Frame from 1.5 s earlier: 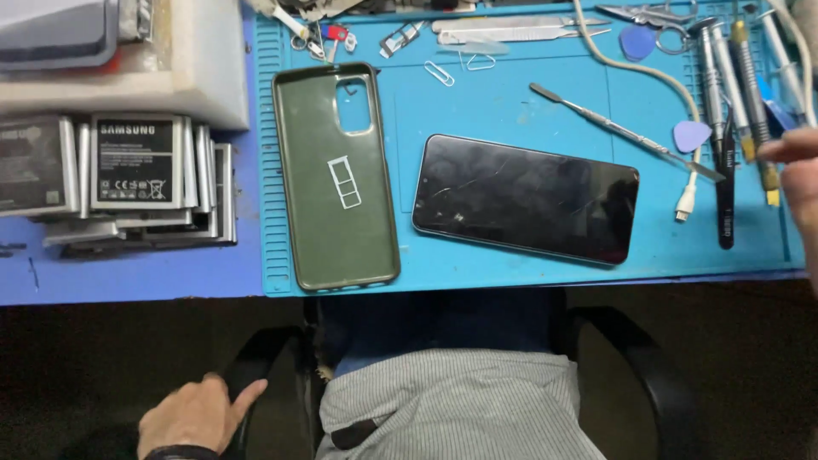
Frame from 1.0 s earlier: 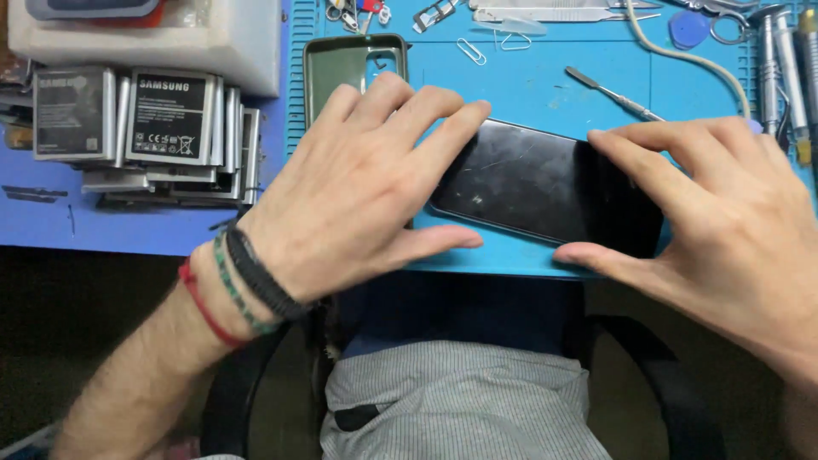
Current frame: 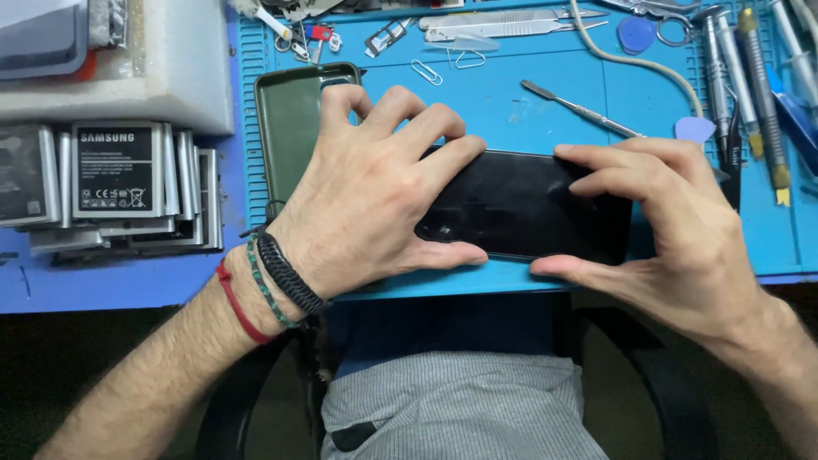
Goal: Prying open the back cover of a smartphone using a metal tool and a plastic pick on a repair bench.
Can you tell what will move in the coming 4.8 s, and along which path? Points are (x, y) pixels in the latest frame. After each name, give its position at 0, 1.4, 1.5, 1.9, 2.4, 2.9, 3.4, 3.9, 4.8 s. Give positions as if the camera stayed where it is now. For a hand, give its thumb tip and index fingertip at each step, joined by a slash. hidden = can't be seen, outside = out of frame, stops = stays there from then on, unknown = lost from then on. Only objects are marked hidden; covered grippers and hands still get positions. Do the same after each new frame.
light blue smartphone with cracked screen: (524, 207) (564, 230) (561, 233) (547, 225) (548, 206) (534, 207) (536, 201) (549, 202) (526, 206)
double-ended metal pry tool: (616, 126) (708, 210) (670, 211) (625, 233) (563, 200) (521, 188) (490, 175) (501, 169) (487, 190)
left hand: (485, 260)/(468, 148) (453, 189)/(487, 184) (452, 179)/(489, 184) (447, 168)/(479, 184) (477, 258)/(475, 174) (471, 270)/(421, 193) (471, 274)/(420, 185) (469, 270)/(419, 184) (466, 269)/(420, 184)
right hand: (536, 272)/(584, 183) (735, 205)/(662, 194) (723, 231)/(701, 217) (665, 270)/(611, 209) (600, 205)/(581, 192) (557, 195)/(547, 174) (528, 181)/(520, 167) (536, 179)/(530, 155) (507, 192)/(487, 184)

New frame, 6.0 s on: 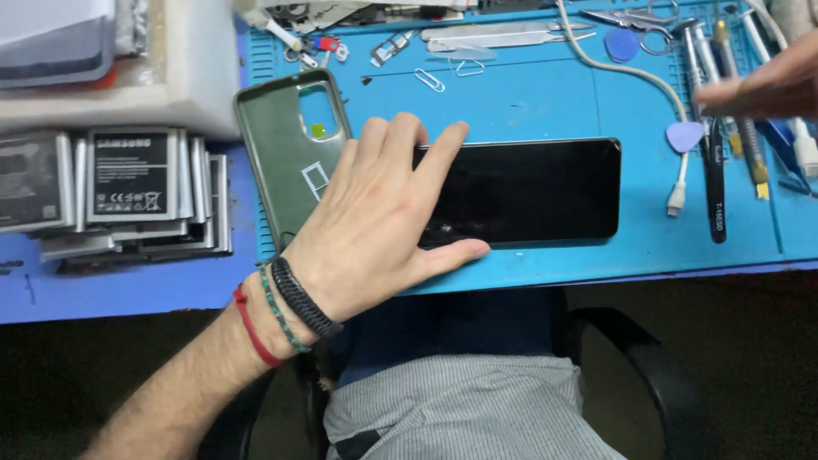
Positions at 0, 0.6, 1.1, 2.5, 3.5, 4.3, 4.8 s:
light blue smartphone with cracked screen: (511, 193) (536, 193) (535, 207) (583, 138) (527, 174) (517, 164) (522, 164)
double-ended metal pry tool: hidden (679, 165) (631, 125) (631, 125) (806, 120) (624, 151) hidden
left hand: (485, 248)/(456, 139) (580, 253)/(571, 142) (551, 279)/(583, 116) (606, 226)/(559, 81) (493, 159)/(531, 163) (481, 154)/(532, 161) (485, 162)/(532, 169)

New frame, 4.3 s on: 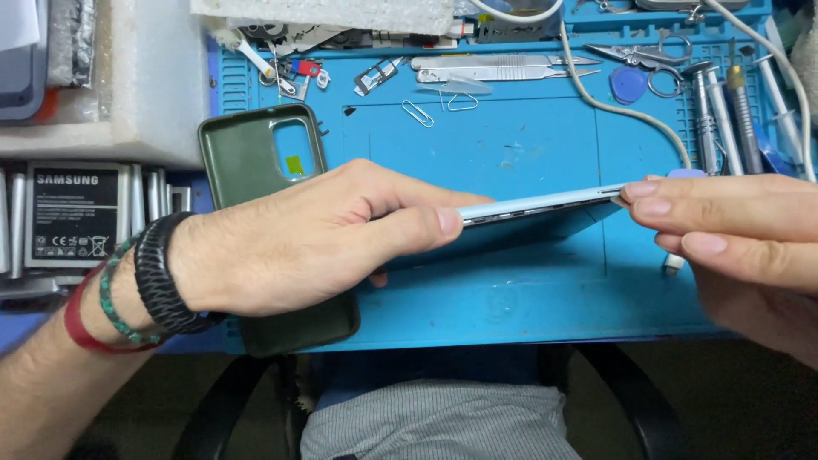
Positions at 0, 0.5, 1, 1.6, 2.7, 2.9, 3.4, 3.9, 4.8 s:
light blue smartphone with cracked screen: (498, 222) (503, 225) (517, 242) (528, 246) (521, 249) (519, 254) (532, 261) (523, 255) (514, 253)
double-ended metal pry tool: (619, 201) hidden hidden hidden hidden hidden outside outside outside
left hand: (456, 217)/(517, 213) (460, 229)/(516, 224) (475, 253)/(530, 246) (489, 251)/(523, 243) (479, 262)/(536, 247) (477, 268)/(536, 252) (487, 264)/(537, 247) (490, 254)/(523, 240) (486, 244)/(515, 256)
right hand: (676, 281)/(680, 238) (687, 287)/(686, 237) (746, 297)/(742, 233) (732, 298)/(732, 264) (680, 271)/(700, 266) (689, 280)/(707, 261) (710, 230)/(699, 228) (705, 229)/(789, 233) (687, 238)/(743, 260)

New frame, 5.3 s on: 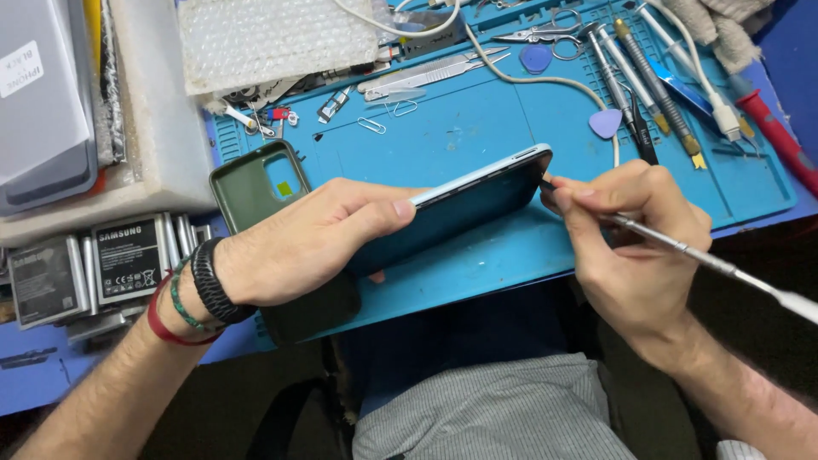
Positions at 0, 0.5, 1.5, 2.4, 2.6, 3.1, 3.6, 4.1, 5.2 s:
light blue smartphone with cracked screen: (447, 212) (447, 217) (446, 112) (465, 144) (458, 126) (444, 122) (435, 123) (460, 145) (418, 138)
double-ended metal pry tool: (677, 245) (653, 214) (579, 162) stops
left hand: (414, 202)/(421, 250) (417, 208)/(390, 238) (423, 204)/(440, 131) (439, 228)/(401, 80) (431, 155)/(407, 46) (412, 129)/(403, 46) (390, 107)/(387, 37) (403, 203)/(445, 120) (367, 183)/(369, 121)
right hand: (558, 191)/(585, 209) (549, 197)/(564, 206) (527, 208)/(506, 119) (468, 233)/(491, 54) (462, 224)/(490, 48) (460, 207)/(477, 40) (445, 209)/(463, 38) (478, 206)/(500, 54) (376, 225)/(499, 51)

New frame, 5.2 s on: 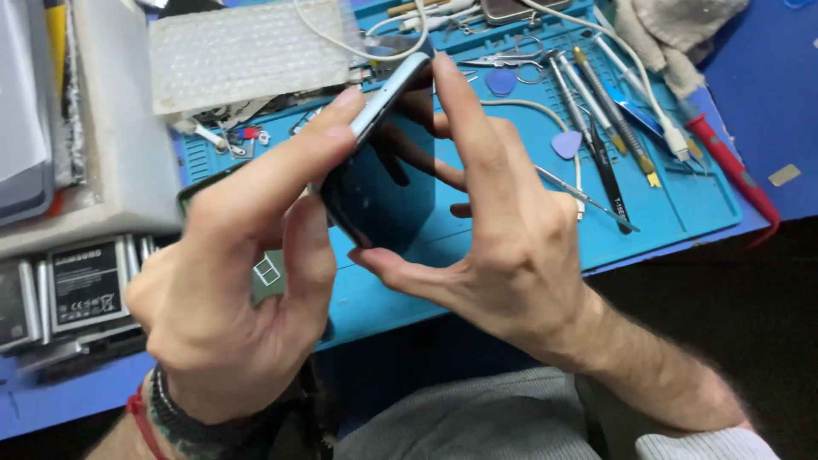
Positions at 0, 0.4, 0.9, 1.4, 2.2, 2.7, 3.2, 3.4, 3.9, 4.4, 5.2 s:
light blue smartphone with cracked screen: (381, 160) (402, 153) (453, 159) (466, 119) (451, 210) (450, 213) (438, 213) (439, 213) (438, 213) (433, 220) (430, 228)
lavender plastic pick: (566, 144) (566, 144) (566, 144) (539, 143) (588, 194) (590, 194) (570, 198) (569, 203) (556, 204) (555, 215) (587, 209)
left hand: (329, 204)/(329, 145) (312, 182)/(367, 142) (408, 169)/(476, 170) (452, 125)/(458, 44) (517, 215)/(510, 208) (519, 219)/(528, 212) (528, 216)/(529, 215) (528, 214)/(527, 214) (522, 213)/(527, 211) (511, 208)/(527, 205) (517, 207)/(529, 191)
right hand: (346, 242)/(455, 79) (556, 132)/(554, 104) (556, 160)/(556, 142) (552, 143)/(569, 130) (547, 222)/(584, 217) (541, 230)/(580, 224) (538, 221)/(571, 226) (536, 225)/(568, 232) (532, 229)/(543, 244) (534, 226)/(543, 241) (537, 232)/(542, 254)

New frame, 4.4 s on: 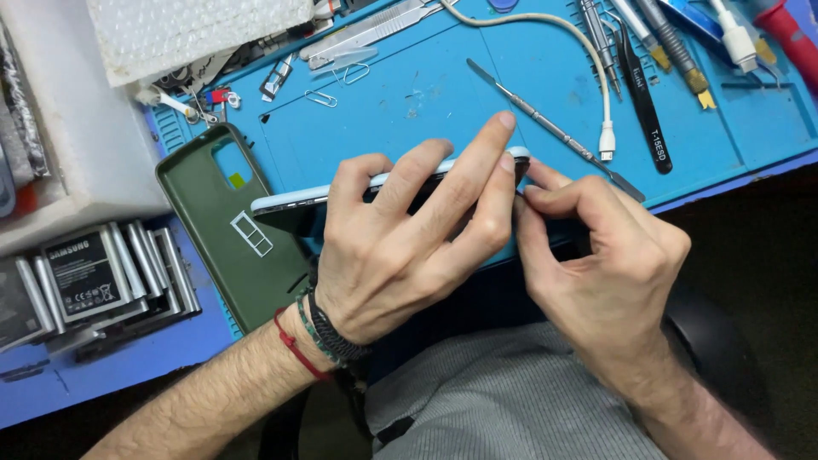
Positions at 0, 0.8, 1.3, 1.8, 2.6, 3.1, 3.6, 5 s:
light blue smartphone with cracked screen: (390, 198) (389, 208) (410, 178) (413, 172) (404, 162) (403, 162) (399, 168) (396, 178)
lavender plastic pick: (520, 194) (542, 186) (556, 182) (541, 187) (538, 172) (536, 154) (531, 175) (535, 167)
left hand: (483, 175)/(503, 171) (490, 174)/(505, 153) (507, 191)/(500, 132) (509, 195)/(500, 133) (502, 183)/(494, 119) (502, 180)/(492, 116) (503, 194)/(495, 119) (482, 177)/(493, 125)
right hand: (526, 186)/(534, 205) (529, 194)/(533, 221) (540, 177)/(561, 198) (526, 185)/(545, 205) (525, 175)/(543, 200) (525, 158)/(540, 183) (527, 175)/(535, 200) (524, 160)/(531, 181)

